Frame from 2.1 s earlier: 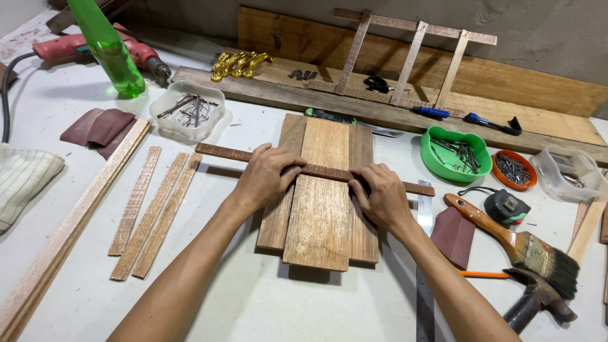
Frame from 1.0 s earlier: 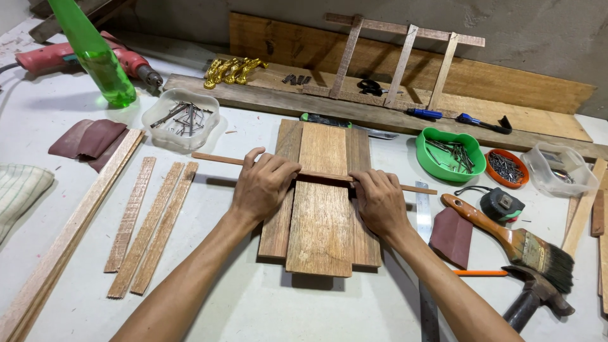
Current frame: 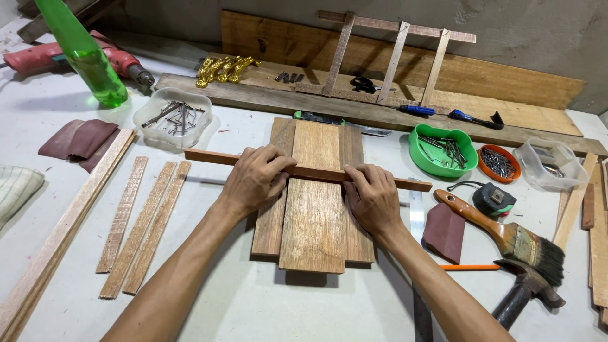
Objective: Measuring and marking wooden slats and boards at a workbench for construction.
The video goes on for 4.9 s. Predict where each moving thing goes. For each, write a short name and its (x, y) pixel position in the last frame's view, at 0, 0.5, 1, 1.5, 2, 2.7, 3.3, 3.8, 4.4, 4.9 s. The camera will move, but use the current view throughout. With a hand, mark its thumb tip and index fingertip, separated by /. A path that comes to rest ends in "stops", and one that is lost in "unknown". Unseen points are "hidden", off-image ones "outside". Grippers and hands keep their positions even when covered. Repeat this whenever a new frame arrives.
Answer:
small metal nail: hidden hidden hidden hidden hidden hidden hidden hidden (398, 172) (328, 194)
left hand: (287, 174)/(292, 163) (288, 179)/(290, 173) (288, 177)/(290, 170) (309, 192)/(298, 189) (454, 240)/(445, 239) (515, 172)/(511, 172) (517, 169)/(513, 167) (519, 179)/(508, 176) (398, 176)/(393, 174) (324, 192)/(318, 193)
right hand: (346, 184)/(348, 168) (346, 184)/(348, 175) (346, 185)/(350, 175) (370, 201)/(372, 189) (512, 273)/(517, 261) (537, 187)/(536, 184) (529, 168)/(533, 164) (523, 181)/(525, 176) (405, 179)/(400, 170) (332, 196)/(331, 192)

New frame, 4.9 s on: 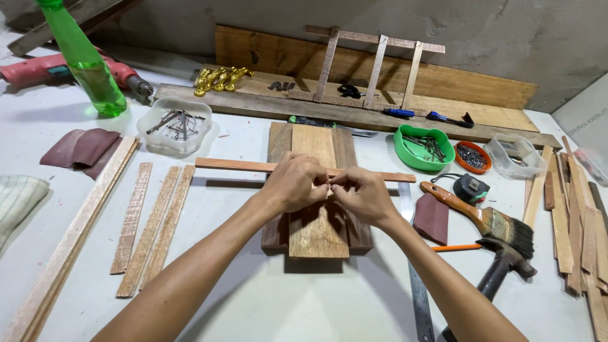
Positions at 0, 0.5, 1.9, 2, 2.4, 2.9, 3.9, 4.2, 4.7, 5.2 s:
black and green tape measure: (470, 189) (470, 189) (497, 188) (510, 184) (500, 181) (340, 185) (339, 173) (340, 170) (305, 167) (283, 166)
small metal nail: (330, 186) (319, 199) stops
left hand: (327, 184)/(322, 184) (318, 198)/(311, 197) (504, 205)/(505, 174) (520, 203)/(523, 169) (542, 198)/(498, 176) (366, 210)/(342, 187) (368, 165)/(356, 176) (368, 160)/(354, 173) (335, 159)/(318, 170) (310, 157)/(302, 162)
right hand: (335, 187)/(333, 184) (344, 215)/(346, 213) (517, 192)/(516, 181) (532, 190)/(531, 176) (514, 194)/(508, 171) (362, 194)/(353, 180) (416, 178)/(413, 174) (412, 175)/(405, 175) (414, 177)/(407, 176) (372, 160)/(373, 152)

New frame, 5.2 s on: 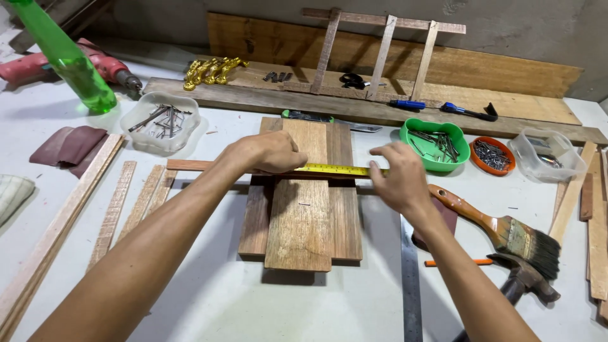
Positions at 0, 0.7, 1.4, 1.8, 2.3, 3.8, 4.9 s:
long reddish wooden slat: (285, 173) (285, 173) (285, 173) (285, 173) (285, 173) (285, 173) (302, 179)
black and green tape measure: (275, 168) (254, 168) (259, 169) (269, 171) (215, 164) stops
left hand: (300, 160)/(295, 164) (270, 158)/(257, 170) (275, 160)/(257, 175) (282, 163)/(261, 173) (215, 154)/(214, 155) (208, 146)/(196, 165) (205, 155)/(199, 168)
right hand: (372, 163)/(373, 154) (303, 166)/(305, 165) (332, 169)/(333, 168) (283, 168)/(288, 166) (290, 166)/(292, 165) (287, 166)/(292, 166) (297, 166)/(306, 172)

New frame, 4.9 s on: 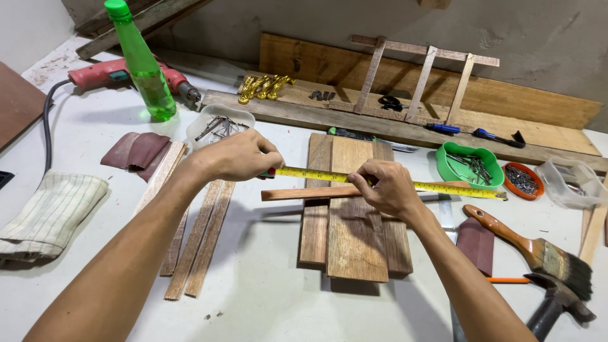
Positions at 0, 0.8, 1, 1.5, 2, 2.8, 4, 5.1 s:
long reddish wooden slat: (353, 191) (385, 202) (374, 202) (378, 199) (369, 202) (364, 196) (368, 204) (368, 204)
black and green tape measure: (265, 172) (321, 191) (374, 199) (373, 195) (283, 222) (249, 245) stops
left hand: (276, 163)/(267, 174) (342, 208)/(341, 197) (396, 217)/(380, 203) (393, 217)/(380, 201) (300, 245)/(286, 216) (329, 195)/(326, 191) (361, 215)/(356, 212) (393, 244)/(379, 240)
right hand: (351, 178)/(357, 184) (404, 211)/(409, 214) (398, 210)/(396, 205) (393, 213)/(385, 198) (302, 243)/(294, 227) (384, 204)/(383, 190) (409, 224)/(408, 217) (396, 251)/(396, 238)

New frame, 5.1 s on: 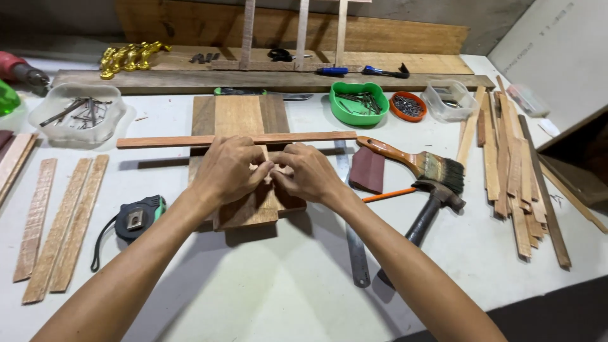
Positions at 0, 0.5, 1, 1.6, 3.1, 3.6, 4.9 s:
long reddish wooden slat: (239, 140) (239, 140) (239, 140) (239, 140) (230, 131) stops
orange pencil: (389, 195) (389, 195) (397, 191) (285, 144) (244, 96) (242, 92) (275, 143)
left hand: (269, 168)/(258, 168) (376, 191)/(367, 187) (377, 195)/(371, 195) (285, 143)/(283, 134) (225, 134)/(223, 129) (226, 134)/(225, 130) (239, 148)/(234, 129)
right hand: (274, 173)/(274, 163) (389, 189)/(387, 183) (396, 194)/(396, 189) (301, 162)/(306, 156) (238, 120)/(243, 121) (236, 115)/(241, 116) (289, 164)/(295, 164)

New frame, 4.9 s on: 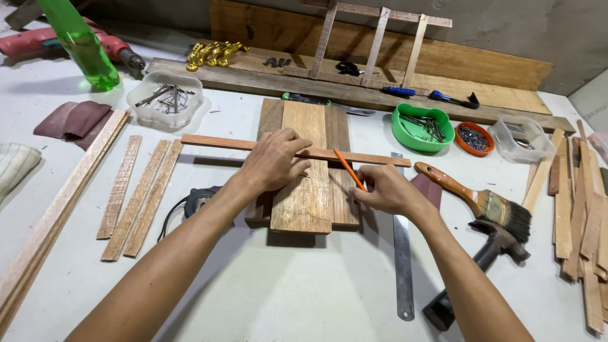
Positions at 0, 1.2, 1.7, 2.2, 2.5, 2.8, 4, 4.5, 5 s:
orange pencil: (351, 171) hidden hidden hidden hidden hidden (378, 209) stops
left hand: (309, 166)/(308, 146) (285, 154)/(283, 154) (284, 157)/(283, 153) (283, 155)/(283, 151) (281, 154)/(282, 151) (281, 153)/(282, 151) stops
right hand: (355, 191)/(360, 191) (320, 162)/(325, 157) (322, 163)/(325, 157) (324, 162)/(326, 157) (323, 162)/(326, 156) (323, 162)/(326, 156) (324, 155)/(325, 149) (327, 157)/(328, 152) (329, 160)/(328, 153)

